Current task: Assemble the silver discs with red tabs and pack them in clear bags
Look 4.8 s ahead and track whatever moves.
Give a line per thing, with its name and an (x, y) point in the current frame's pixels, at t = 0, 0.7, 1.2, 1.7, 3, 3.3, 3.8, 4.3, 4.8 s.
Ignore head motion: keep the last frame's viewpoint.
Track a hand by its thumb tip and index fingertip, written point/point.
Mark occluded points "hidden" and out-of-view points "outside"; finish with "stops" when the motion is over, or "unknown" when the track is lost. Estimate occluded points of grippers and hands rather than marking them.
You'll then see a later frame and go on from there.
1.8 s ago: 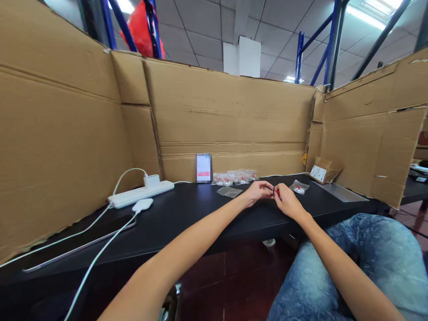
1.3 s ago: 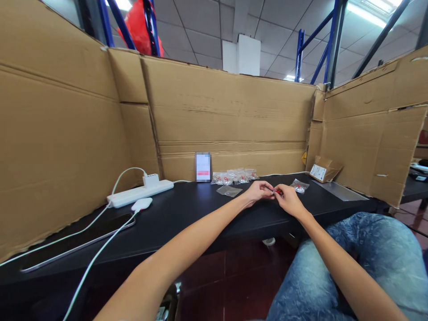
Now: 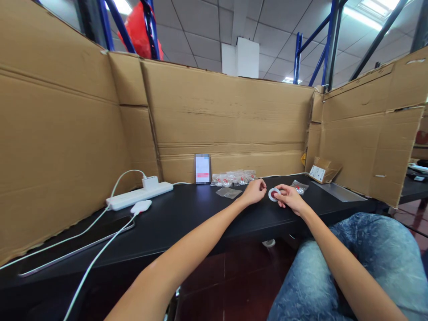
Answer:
silver disc: hidden (257, 190) (268, 193) (272, 194) (270, 191) (273, 194) (274, 195) hidden hidden
left hand: (265, 190)/(267, 188) (257, 193)/(259, 188) (271, 193)/(270, 193) (271, 194)/(273, 193) (273, 187)/(272, 188) (274, 189)/(274, 189) (276, 190)/(275, 187) stops

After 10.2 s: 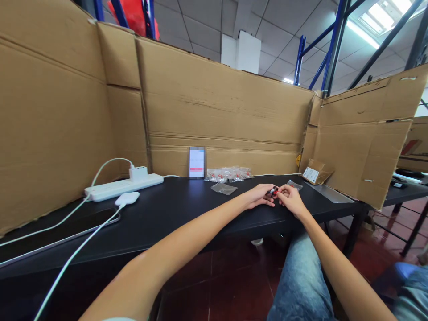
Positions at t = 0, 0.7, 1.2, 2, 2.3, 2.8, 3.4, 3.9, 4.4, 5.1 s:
silver disc with red tab: (274, 192) (274, 191) (273, 193) (272, 199) (271, 201) (272, 199) (272, 197) (277, 192) (275, 194) (262, 188)
clear zip bag: (224, 188) (224, 188) (224, 188) (224, 188) (224, 188) (224, 188) (224, 188) (224, 188) (227, 189) (257, 196)
left hand: (277, 184)/(279, 190) (277, 184)/(273, 189) (275, 190)/(275, 189) (278, 196)/(278, 197) (279, 198)/(277, 198) (279, 194)/(276, 198) (280, 193)/(278, 198) (267, 179)/(263, 183) (228, 189)/(226, 185) (260, 183)/(257, 190)
right hand: (276, 193)/(278, 193) (278, 192)/(276, 191) (275, 192)/(274, 189) (276, 202)/(274, 199) (274, 203)/(269, 196) (276, 199)/(275, 195) (277, 200)/(276, 198) (278, 195)/(280, 196) (277, 198)/(279, 197) (266, 191)/(267, 189)

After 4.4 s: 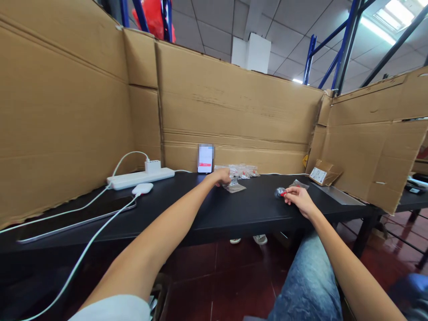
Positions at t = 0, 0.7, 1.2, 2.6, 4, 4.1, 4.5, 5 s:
silver disc with red tab: (280, 192) (268, 184) (274, 182) (270, 188) (269, 199) stops
clear zip bag: (233, 185) (262, 191) (264, 194) (264, 197) (269, 194) stops
left hand: (234, 184)/(232, 181) (266, 179)/(262, 187) (269, 186)/(267, 190) (272, 186)/(272, 192) (270, 186)/(267, 185) (270, 185)/(268, 184) stops
right hand: (283, 196)/(284, 195) (271, 188)/(272, 186) (275, 186)/(278, 185) (270, 193)/(273, 192) (276, 184)/(277, 186) (277, 184)/(278, 185) (278, 187)/(276, 186) (276, 185)/(279, 181)

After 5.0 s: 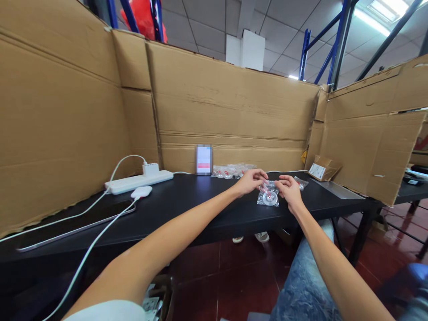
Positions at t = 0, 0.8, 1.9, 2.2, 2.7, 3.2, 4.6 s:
silver disc with red tab: (270, 197) (269, 203) (266, 199) (263, 193) (231, 176) (232, 176) hidden
clear zip bag: (268, 193) (269, 200) (266, 196) (264, 190) (231, 172) stops
clear zip bag: (302, 183) (302, 183) (302, 183) (302, 183) (302, 183) (302, 183) (262, 182)
silver disc with red tab: (300, 185) (300, 185) (300, 185) (300, 185) (300, 185) hidden (262, 185)
left hand: (268, 183)/(268, 179) (270, 191)/(264, 195) (260, 192)/(257, 194) (260, 186)/(257, 186) (227, 173)/(226, 169) (228, 171)/(229, 170) (263, 185)/(261, 182)
right hand: (275, 182)/(278, 178) (267, 191)/(268, 190) (271, 188)/(273, 189) (273, 184)/(275, 184) (275, 184)/(276, 184) (279, 188)/(280, 183) (266, 187)/(263, 179)

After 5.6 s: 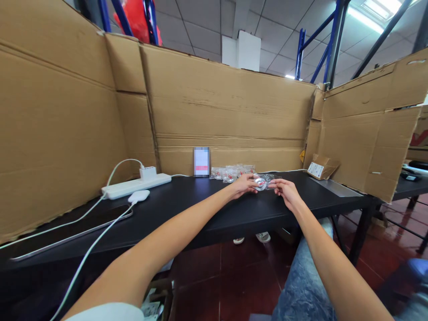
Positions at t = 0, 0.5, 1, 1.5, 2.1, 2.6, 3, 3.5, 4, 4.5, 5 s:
clear zip bag: (263, 182) (264, 187) (261, 186) (254, 185) (246, 183) hidden hidden hidden hidden hidden hidden
silver disc with red tab: (260, 184) (264, 188) (268, 186) (272, 186) (269, 192) (258, 182) (261, 186) (264, 188) (260, 189) (261, 193) (262, 193)
right hand: (274, 184)/(271, 182) (268, 187)/(269, 188) (272, 181)/(276, 185) (276, 182)/(277, 184) (269, 184)/(272, 188) (277, 188)/(279, 189) (264, 188)/(263, 184) (266, 188)/(266, 189) (267, 191)/(267, 195) (275, 188)/(275, 189) (272, 191)/(273, 192)

